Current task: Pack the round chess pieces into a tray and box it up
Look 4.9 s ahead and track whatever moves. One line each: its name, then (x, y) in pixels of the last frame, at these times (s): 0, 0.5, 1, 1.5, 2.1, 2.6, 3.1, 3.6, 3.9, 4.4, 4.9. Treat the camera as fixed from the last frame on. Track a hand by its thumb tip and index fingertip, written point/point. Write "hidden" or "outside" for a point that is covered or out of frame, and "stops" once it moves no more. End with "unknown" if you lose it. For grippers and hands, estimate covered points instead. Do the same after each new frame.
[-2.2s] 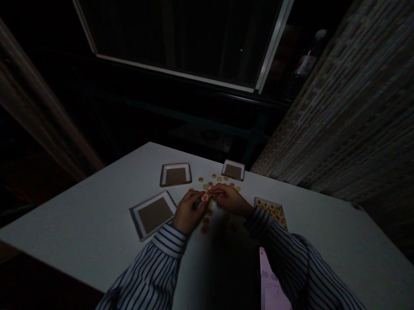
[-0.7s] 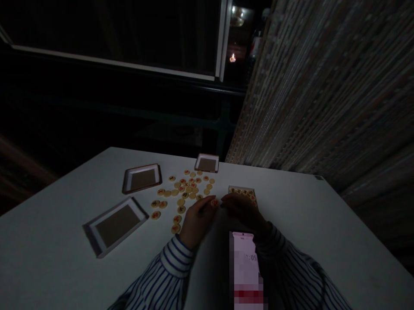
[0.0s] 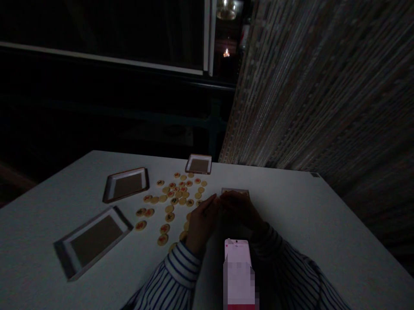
left hand: (219, 203)/(217, 195) (215, 203)/(216, 198) (215, 203)/(214, 198) (217, 204)/(215, 202) (213, 204)/(216, 203) (215, 203)/(215, 200) (214, 204)/(216, 201) (217, 204)/(219, 201) (222, 201)/(226, 198) (224, 208)/(225, 204) (224, 209)/(226, 204)
right hand: (220, 202)/(219, 202) (220, 204)/(216, 204) (219, 204)/(215, 203) (220, 205)/(214, 204) (220, 204)/(215, 203) (220, 204)/(215, 201) (219, 208)/(214, 204) (222, 209)/(218, 201) (225, 206)/(223, 199) (240, 201)/(235, 192) (236, 199)/(235, 196)

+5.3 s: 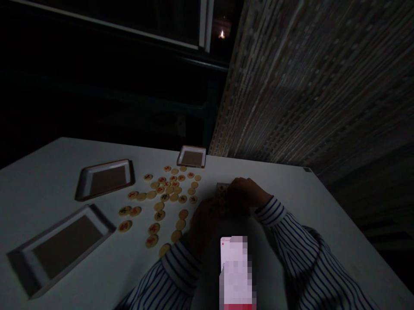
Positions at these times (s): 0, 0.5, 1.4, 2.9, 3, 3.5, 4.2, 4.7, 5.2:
left hand: (219, 206)/(222, 201) (218, 205)/(221, 200) (219, 206)/(221, 201) (220, 221)/(223, 208) (219, 221)/(223, 208) (220, 223)/(223, 208) (221, 222)/(224, 209) (194, 191)/(193, 181) (186, 179)/(185, 178)
right hand: (233, 196)/(231, 193) (233, 194)/(229, 190) (233, 196)/(231, 192) (251, 216)/(245, 205) (251, 216)/(244, 206) (252, 216)/(244, 206) (252, 218)/(249, 207) (251, 201)/(247, 196) (214, 177)/(208, 175)

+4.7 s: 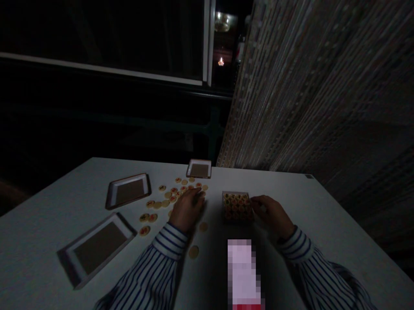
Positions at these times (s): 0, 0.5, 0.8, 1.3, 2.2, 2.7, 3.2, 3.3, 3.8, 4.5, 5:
round wooden chess piece with red character: hidden hidden (198, 186) (198, 186) (198, 176) (212, 177) (224, 181) (225, 182) (228, 182) (227, 183) (225, 181)
left hand: (203, 197)/(202, 189) (196, 188)/(195, 188) (197, 189)/(196, 188) (197, 187)/(195, 189) (199, 175)/(201, 175) (212, 180)/(213, 173) (226, 185)/(226, 176) (228, 185)/(227, 178) (231, 183)/(229, 180) (227, 180)/(228, 180) (225, 179)/(225, 179)
right hand: (254, 205)/(251, 202) (220, 185)/(214, 184) (208, 185)/(205, 186) (205, 187)/(203, 188) (206, 178)/(198, 178) (215, 177)/(211, 177) (226, 180)/(226, 180) (228, 180)/(227, 181) (232, 182)/(230, 183) (230, 182)/(228, 183) (225, 186)/(223, 180)

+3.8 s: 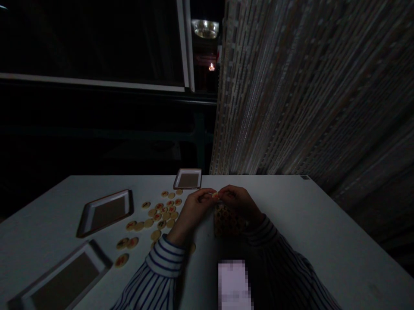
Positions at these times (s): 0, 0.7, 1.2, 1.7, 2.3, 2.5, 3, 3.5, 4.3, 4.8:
left hand: (218, 197)/(217, 193) (213, 194)/(215, 193) (212, 192)/(213, 191) (211, 195)/(213, 195) (210, 204)/(213, 206) (209, 206)/(212, 212) (209, 208)/(212, 212) (209, 207)/(213, 209) (208, 208)/(211, 208) unknown
right hand: (219, 195)/(218, 197) (218, 195)/(216, 196) (212, 200)/(210, 193) (212, 202)/(212, 195) (221, 205)/(221, 205) (219, 211)/(223, 210) stops

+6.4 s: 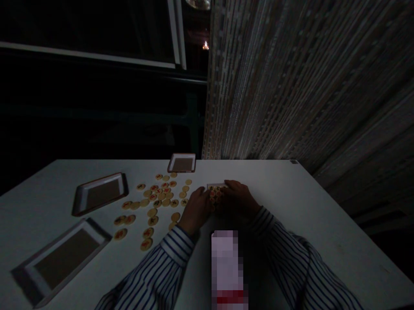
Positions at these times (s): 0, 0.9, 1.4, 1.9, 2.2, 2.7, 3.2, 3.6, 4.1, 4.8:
left hand: (209, 199)/(211, 192) (208, 197)/(211, 191) (205, 200)/(210, 193) (209, 215)/(214, 202) (210, 219)/(215, 206) (210, 220)/(216, 207) (210, 221)/(214, 207) (210, 223)/(216, 208) (197, 234)/(205, 224) (140, 199)/(145, 194)
right hand: (225, 200)/(221, 190) (215, 199)/(214, 191) (227, 198)/(223, 189) (237, 214)/(234, 197) (238, 211)/(234, 198) (237, 210)/(233, 198) (236, 210)/(232, 200) (236, 211)/(232, 200) (238, 209)/(236, 201) (207, 193)/(206, 194)

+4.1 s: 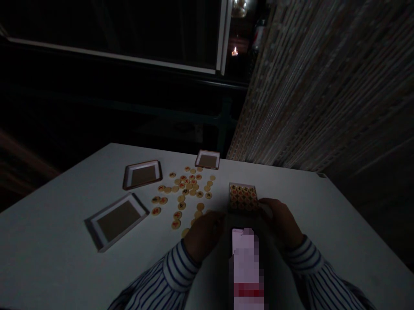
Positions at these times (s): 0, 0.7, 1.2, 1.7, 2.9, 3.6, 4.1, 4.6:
round wooden chess piece: (212, 177) (212, 177) (212, 177) (212, 177) (205, 171) (202, 169) (208, 173) hidden
left hand: (223, 223)/(229, 217) (177, 184)/(179, 180) (189, 169)/(190, 167) (194, 171)/(197, 171) (199, 174)/(204, 168) (200, 171)/(203, 167) (187, 171)/(191, 169) unknown
right hand: (261, 210)/(258, 202) (232, 189)/(231, 190) (222, 178)/(217, 176) (218, 180)/(210, 175) (206, 170)/(204, 173) (204, 169)/(203, 171) (209, 175)/(207, 177) (207, 176)/(207, 180)

